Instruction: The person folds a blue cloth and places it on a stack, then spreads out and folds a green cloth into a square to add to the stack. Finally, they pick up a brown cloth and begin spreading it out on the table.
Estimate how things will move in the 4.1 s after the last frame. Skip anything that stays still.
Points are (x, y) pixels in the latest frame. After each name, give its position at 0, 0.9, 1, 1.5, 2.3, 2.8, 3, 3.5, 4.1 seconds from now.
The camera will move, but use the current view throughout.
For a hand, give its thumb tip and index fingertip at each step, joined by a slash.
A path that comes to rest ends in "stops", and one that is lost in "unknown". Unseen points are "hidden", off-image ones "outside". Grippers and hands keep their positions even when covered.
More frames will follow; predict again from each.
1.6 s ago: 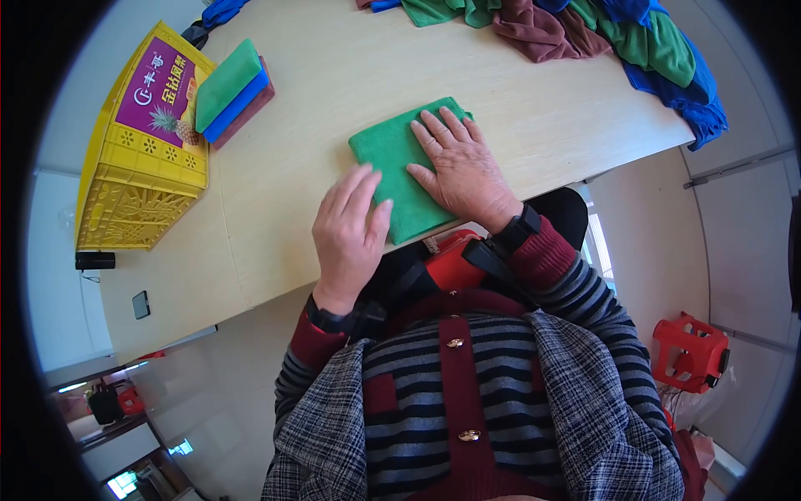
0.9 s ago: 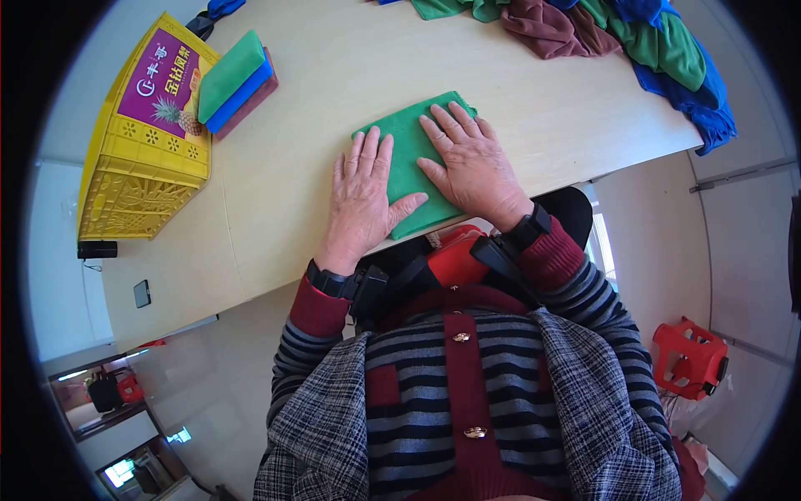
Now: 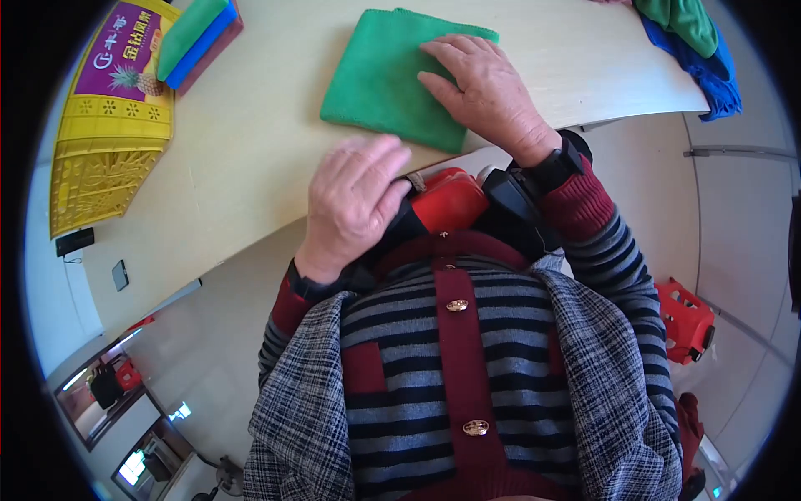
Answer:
left hand: (413, 194)/(405, 150) (418, 279)/(438, 264) (424, 277)/(442, 261) (411, 277)/(417, 273) (392, 115)/(381, 64) (397, 147)/(389, 100) (402, 167)/(396, 121) (439, 102)/(413, 45) (418, 91)/(378, 44)
right hand: (428, 80)/(428, 50) (432, 85)/(427, 54) (432, 85)/(428, 54) (434, 84)/(428, 53) (385, 90)/(391, 41) (416, 74)/(412, 29) (412, 80)/(407, 34) (404, 102)/(412, 47) (424, 78)/(440, 29)

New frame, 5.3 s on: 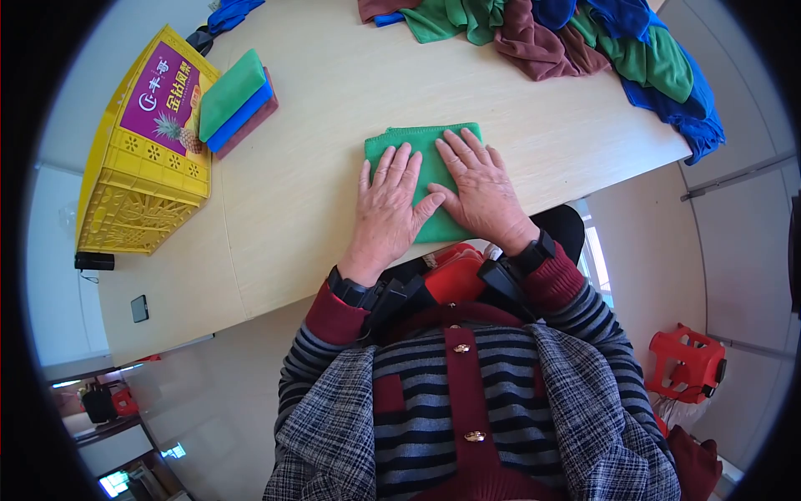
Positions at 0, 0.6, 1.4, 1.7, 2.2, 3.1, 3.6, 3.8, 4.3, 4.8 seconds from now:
folded green cloth: (424, 183) (425, 180) (421, 181) (412, 168) (420, 167) (414, 169) (421, 168) (421, 168) (425, 180) (420, 177)
right hand: (432, 187)/(442, 141) (432, 184)/(440, 139) (429, 192)/(430, 152) (430, 222)/(438, 187) (382, 189)/(394, 143) (438, 172)/(455, 126) (409, 176)/(414, 131) (409, 177)/(412, 133) (423, 195)/(420, 156) (424, 184)/(426, 141)

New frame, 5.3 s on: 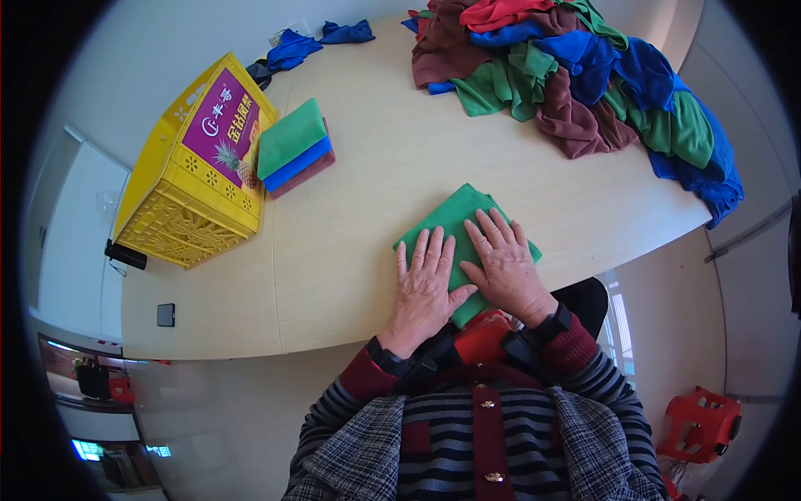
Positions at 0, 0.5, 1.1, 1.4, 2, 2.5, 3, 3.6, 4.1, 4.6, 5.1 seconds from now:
folded green cloth: (466, 250) (465, 250) (466, 250) (466, 250) (463, 254) (411, 298) (397, 317) (279, 209) (284, 131) (286, 127) (289, 134)
left hand: (475, 287)/(449, 237) (472, 287)/(443, 237) (468, 292)/(443, 244) (468, 291)/(443, 244) (464, 292)/(441, 246) (379, 329)/(396, 340) (369, 340)/(383, 343) (248, 187)/(259, 181) (268, 132)/(279, 133) (273, 131)/(291, 134) (380, 220)/(389, 233)

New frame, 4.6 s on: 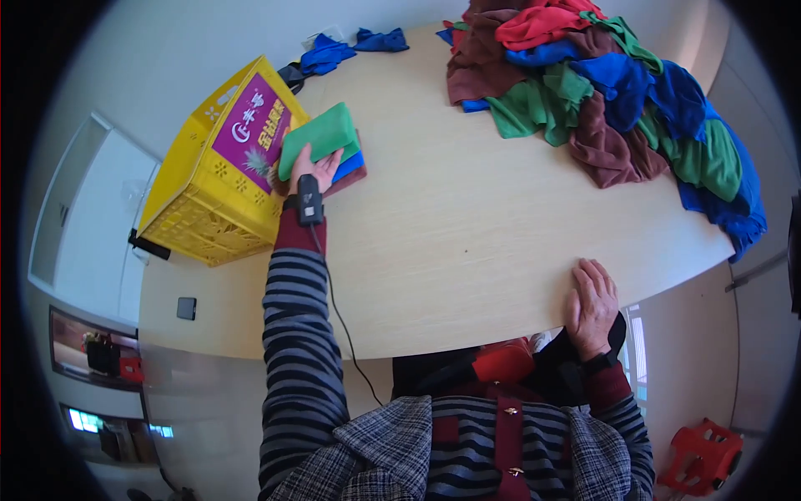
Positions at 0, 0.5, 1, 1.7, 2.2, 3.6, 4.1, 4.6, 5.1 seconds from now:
brown cloth: (611, 152) (611, 152) (612, 148) (526, 278) (523, 282) (510, 278) (509, 277) (508, 266) (506, 247)
left hand: (305, 141)/(323, 145) (409, 244)/(417, 257) (430, 306)/(437, 312) (433, 319)/(435, 308) (510, 288)/(512, 280) (475, 215)/(473, 211) (458, 193)/(452, 193) (461, 178)/(458, 181) (477, 163)/(475, 163)
right hand: (579, 291)/(582, 269) (616, 245)/(615, 238) (606, 161)/(611, 155) (465, 349)/(466, 340) (572, 281)/(576, 266) (598, 318)/(604, 311) (613, 316)/(616, 311) (614, 299)/(617, 297) (611, 273)/(610, 268)

